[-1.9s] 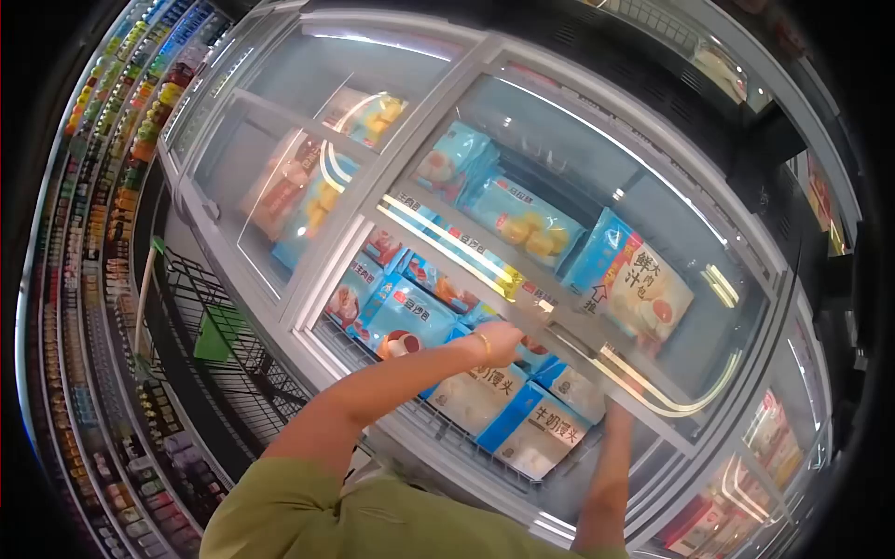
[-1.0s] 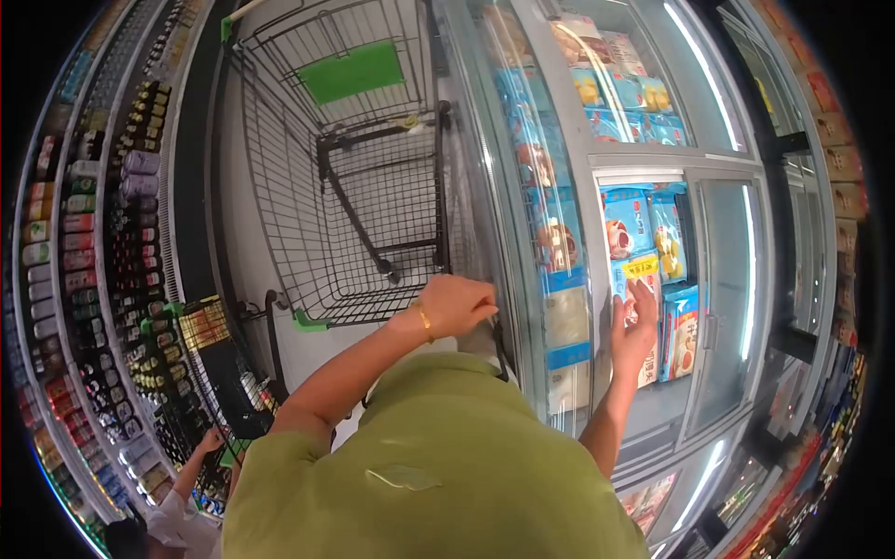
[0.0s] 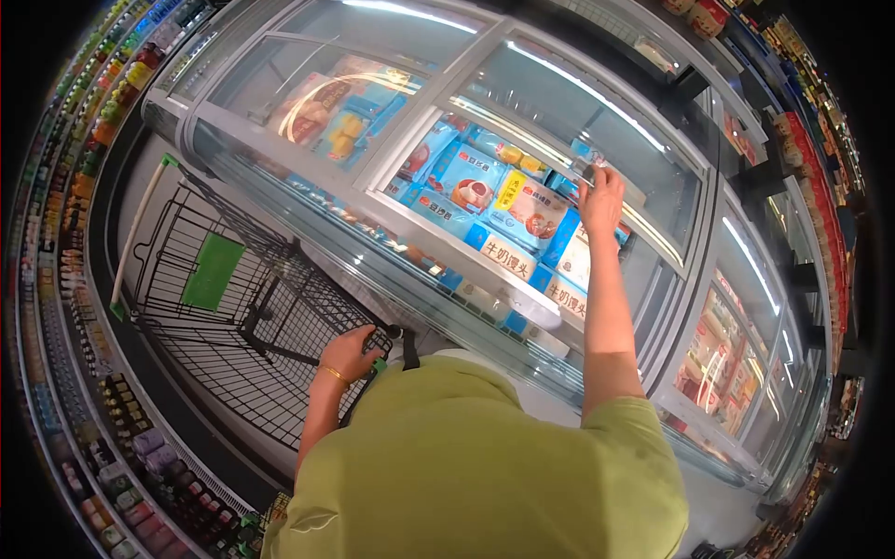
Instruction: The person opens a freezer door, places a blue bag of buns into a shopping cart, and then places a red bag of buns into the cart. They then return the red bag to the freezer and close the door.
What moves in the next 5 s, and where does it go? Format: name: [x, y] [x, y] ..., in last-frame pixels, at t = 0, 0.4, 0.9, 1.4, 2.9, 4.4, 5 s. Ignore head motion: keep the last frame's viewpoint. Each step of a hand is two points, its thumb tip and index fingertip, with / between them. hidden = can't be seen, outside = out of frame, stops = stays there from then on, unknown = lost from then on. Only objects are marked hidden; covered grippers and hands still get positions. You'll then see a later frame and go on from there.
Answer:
sliding glass freezer door: [580, 151] [583, 157] [558, 189] [520, 188] [547, 206] [577, 216] [583, 209]
left hand: [380, 353]/[374, 328] [368, 368]/[361, 343] [357, 380]/[350, 357] [358, 389]/[351, 368] [374, 382]/[371, 368] [371, 376]/[361, 365] [356, 343]/[348, 336]
right hand: [582, 186]/[593, 167] [589, 183]/[595, 173] [570, 228]/[571, 222] [543, 268]/[548, 261] [529, 314]/[573, 273] [579, 303]/[613, 277] [594, 287]/[610, 261]

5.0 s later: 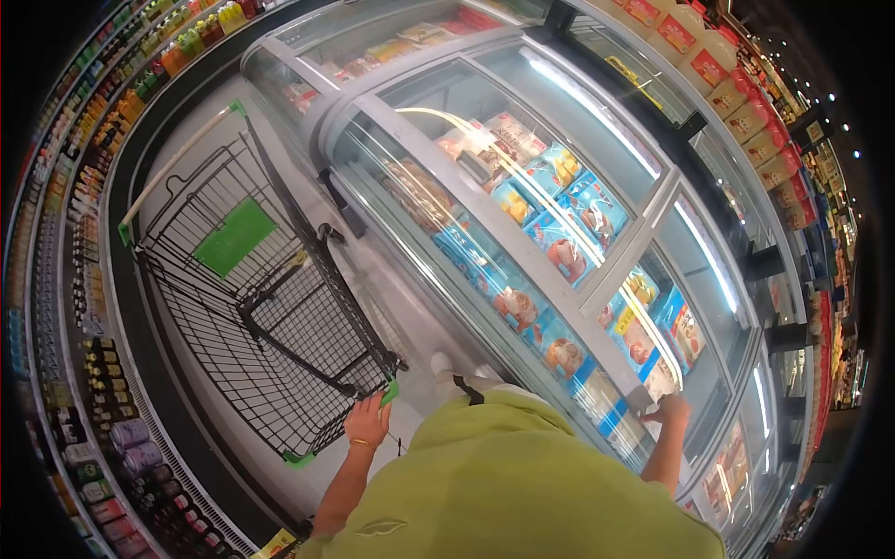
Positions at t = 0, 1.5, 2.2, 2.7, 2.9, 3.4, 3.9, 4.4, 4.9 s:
sliding glass freezer door: [653, 342] [672, 340] stops
sliding glass freezer door: [510, 175] [522, 162] [551, 149] [566, 128] stops
black wire shopping cart with green trim: [273, 293] [259, 266] [248, 272] stops
blue bag of pork buns: [559, 249] [559, 249] [559, 249] [559, 249] [559, 249] [559, 249] [566, 254] [552, 208] [537, 200]
left hand: [391, 405]/[385, 394] [378, 326]/[374, 316] [400, 240]/[402, 238] [525, 137]/[534, 109] [528, 137]/[535, 109] [542, 227]/[550, 218] [554, 236]/[542, 234] [530, 188]/[531, 195] [508, 179]/[512, 179]
right hand: [645, 423]/[666, 403] [495, 190]/[499, 180] [540, 157]/[548, 145] [562, 140]/[581, 130] [562, 144]/[579, 138] [598, 266]/[605, 278] [587, 270]/[577, 284] [575, 231]/[572, 248] [561, 230]/[564, 227]

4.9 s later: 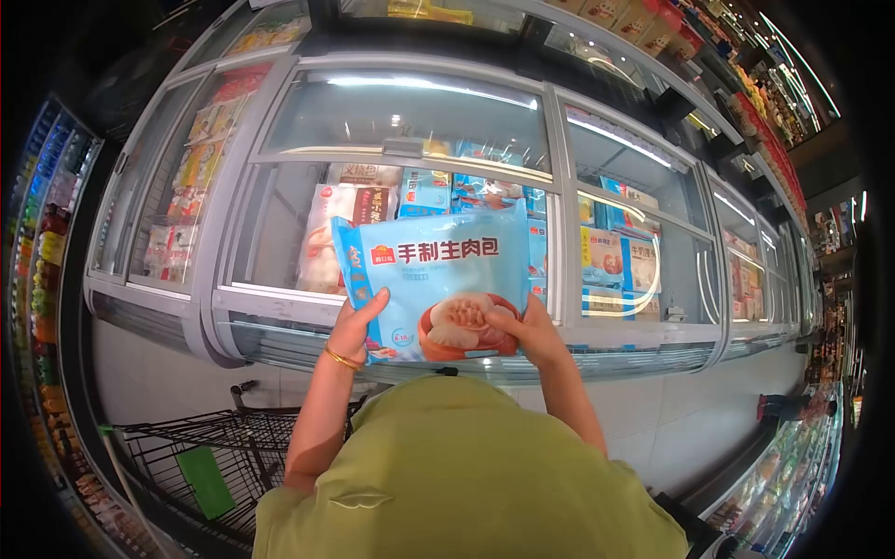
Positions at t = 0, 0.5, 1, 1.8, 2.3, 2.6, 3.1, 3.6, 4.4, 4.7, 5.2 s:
blue bag of pork buns: [436, 284] [426, 322] [415, 338] [424, 392] [426, 464] [383, 469] [310, 493] [340, 455] [338, 465] stops
left hand: [387, 293]/[390, 274] [375, 331]/[379, 308] [388, 372]/[377, 338] [423, 441]/[395, 402] [418, 502]/[401, 484] [375, 503]/[366, 486] [316, 507]/[325, 501] [354, 468]/[350, 468] [238, 470]/[237, 467] [257, 377]/[257, 373] [462, 270]/[457, 258]
right hand: [492, 317]/[488, 293] [477, 369]/[478, 323] [468, 374]/[467, 328] [477, 406]/[469, 369] [467, 452]/[454, 435] [418, 463]/[409, 444] [309, 491]/[299, 466] [341, 463]/[331, 439] [320, 435]/[318, 430] [418, 314]/[409, 310] [487, 213]/[486, 215]

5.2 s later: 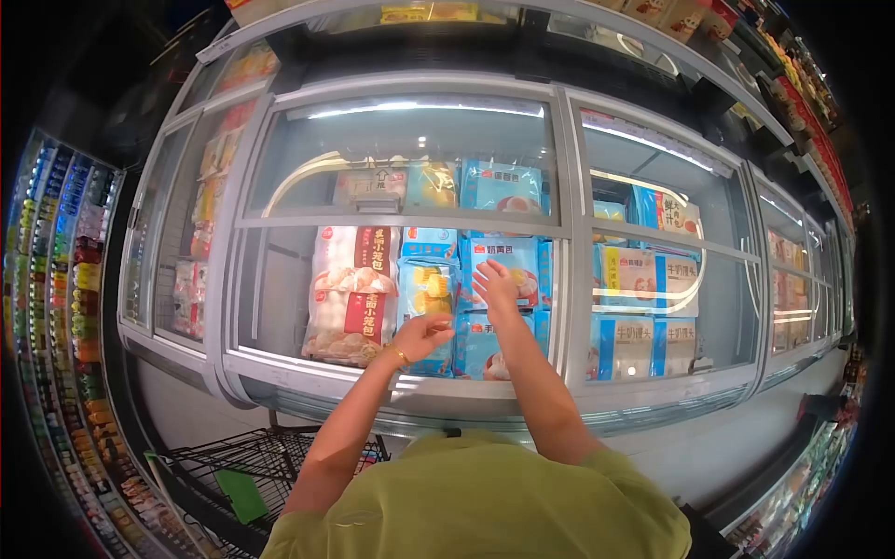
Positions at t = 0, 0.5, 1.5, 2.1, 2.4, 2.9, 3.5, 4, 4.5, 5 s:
blue bag of lotus paste buns: [503, 189] [503, 201] [430, 285] [364, 420] [341, 453] [331, 472] [329, 478] [304, 506] [313, 501] [352, 488]
left hand: [452, 335]/[451, 318] [481, 210]/[472, 204] [395, 290]/[388, 285] [313, 439]/[333, 416] [298, 478]/[313, 452] [308, 519]/[304, 486] [302, 522]/[301, 497] [297, 534]/[297, 518] [313, 522]/[317, 513] [353, 510]/[357, 503]
right hand: [484, 265]/[487, 261] [530, 236]/[525, 237] [473, 290]/[479, 292] [407, 461]/[398, 419] [371, 498]/[360, 465] [357, 488]/[350, 469] [349, 463]/[345, 469] [284, 498]/[304, 498] [301, 497]/[300, 481] [351, 487]/[341, 473]

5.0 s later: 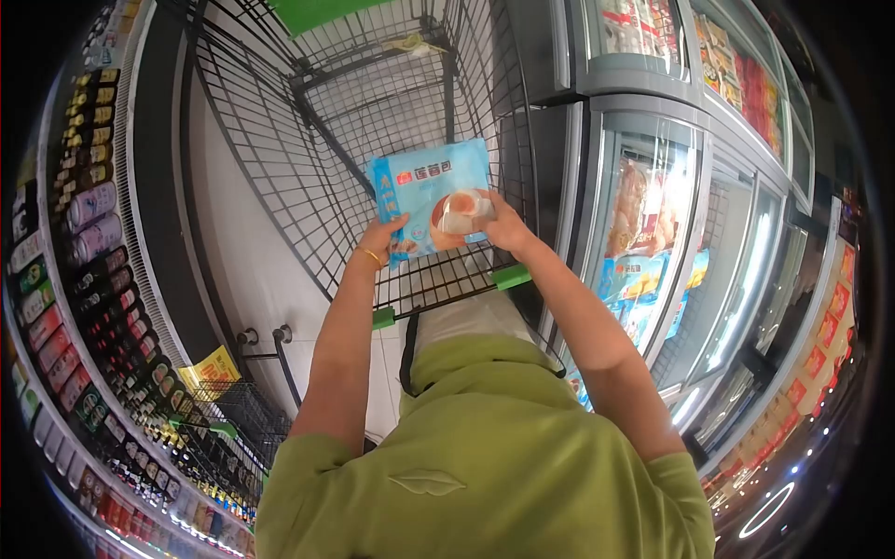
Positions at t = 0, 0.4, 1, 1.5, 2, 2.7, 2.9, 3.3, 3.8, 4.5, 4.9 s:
blue bag of lotus paste buns: [434, 198] [429, 204] [479, 238] [479, 238] hidden hidden hidden hidden hidden hidden hidden
blue bag of yellow sponge cakes: [688, 268] [688, 268] [688, 268] [688, 268] [688, 268] [683, 267] [689, 276] [689, 276] [678, 311] [662, 322] [646, 370]
left hand: [410, 215]/[410, 210] [403, 235]/[380, 219] [551, 196]/[550, 186] [673, 364]/[681, 359] [672, 350]/[677, 330] [675, 276]/[672, 266] [693, 280]/[687, 275] [703, 286]/[697, 273] [706, 299]/[693, 283] [680, 337]/[674, 331] [658, 373]/[657, 364]
right hand: [477, 221]/[481, 193] [476, 277]/[475, 256] [564, 321]/[563, 304] [653, 404]/[652, 394] [680, 356]/[679, 349] [666, 284]/[660, 281] [678, 286]/[672, 280] [684, 314]/[660, 308] [695, 352]/[686, 340] [679, 396]/[684, 394] [675, 402]/[680, 402]

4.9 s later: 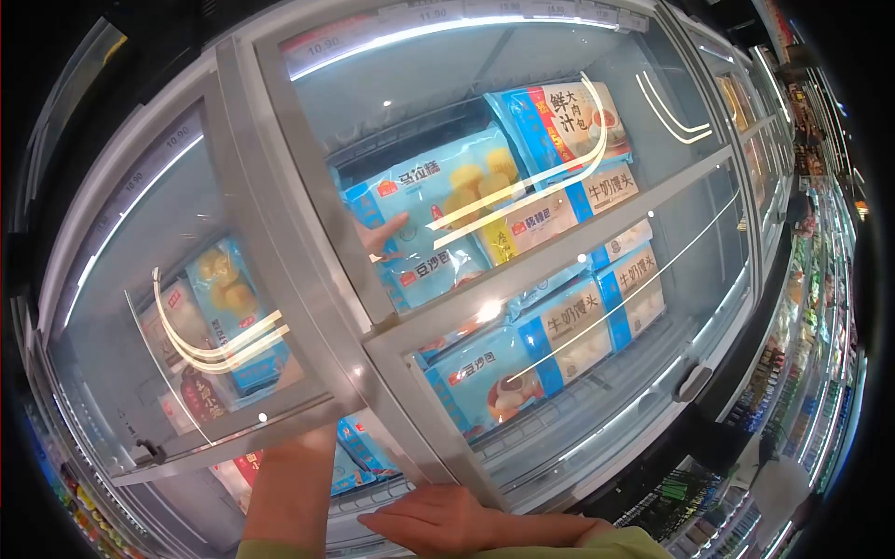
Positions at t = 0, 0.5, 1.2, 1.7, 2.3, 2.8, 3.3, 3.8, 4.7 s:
blue bag of yellow sponge cakes: [427, 196] [432, 183] [429, 186] [429, 182] [431, 179] [431, 166] [427, 188] [439, 193] [437, 189]
left hand: [405, 217]/[393, 206] [381, 211]/[354, 200] [412, 254]/[418, 207] [411, 254]/[389, 177] [394, 237]/[387, 170] [389, 222]/[379, 173] [389, 248]/[395, 192] [424, 254]/[414, 187] [404, 292]/[392, 237]
right hand: [390, 523]/[379, 519] [392, 526]/[370, 517] [394, 524]/[370, 510] [395, 524]/[371, 507] [396, 527]/[370, 505] [395, 527]/[370, 504] [391, 526]/[368, 503] [395, 525]/[373, 503] [382, 530]/[360, 511]

